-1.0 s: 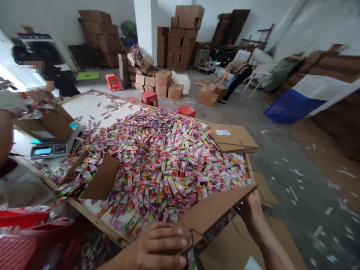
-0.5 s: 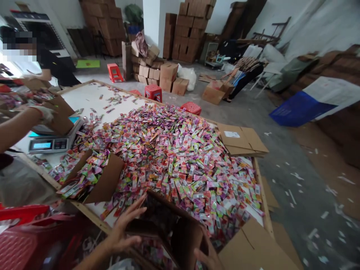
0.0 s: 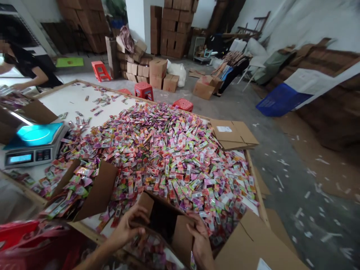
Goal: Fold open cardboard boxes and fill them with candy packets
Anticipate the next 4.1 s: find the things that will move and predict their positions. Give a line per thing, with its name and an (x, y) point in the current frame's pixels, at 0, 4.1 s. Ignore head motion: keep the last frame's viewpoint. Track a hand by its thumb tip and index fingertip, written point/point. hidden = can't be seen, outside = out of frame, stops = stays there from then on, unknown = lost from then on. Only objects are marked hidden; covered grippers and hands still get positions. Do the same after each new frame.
brown cardboard box: (163, 229) (106, 191)
left hand: (144, 231)/(148, 216) (87, 199)/(86, 200)

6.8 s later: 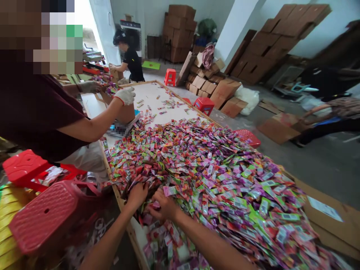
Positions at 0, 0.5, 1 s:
brown cardboard box: (138, 194) (152, 193) (154, 194)
left hand: (146, 181)/(143, 188) (157, 201)/(156, 201) (154, 196)/(164, 191)
right hand: (148, 208)/(152, 204) (195, 203)/(200, 188) (178, 178)/(179, 162)

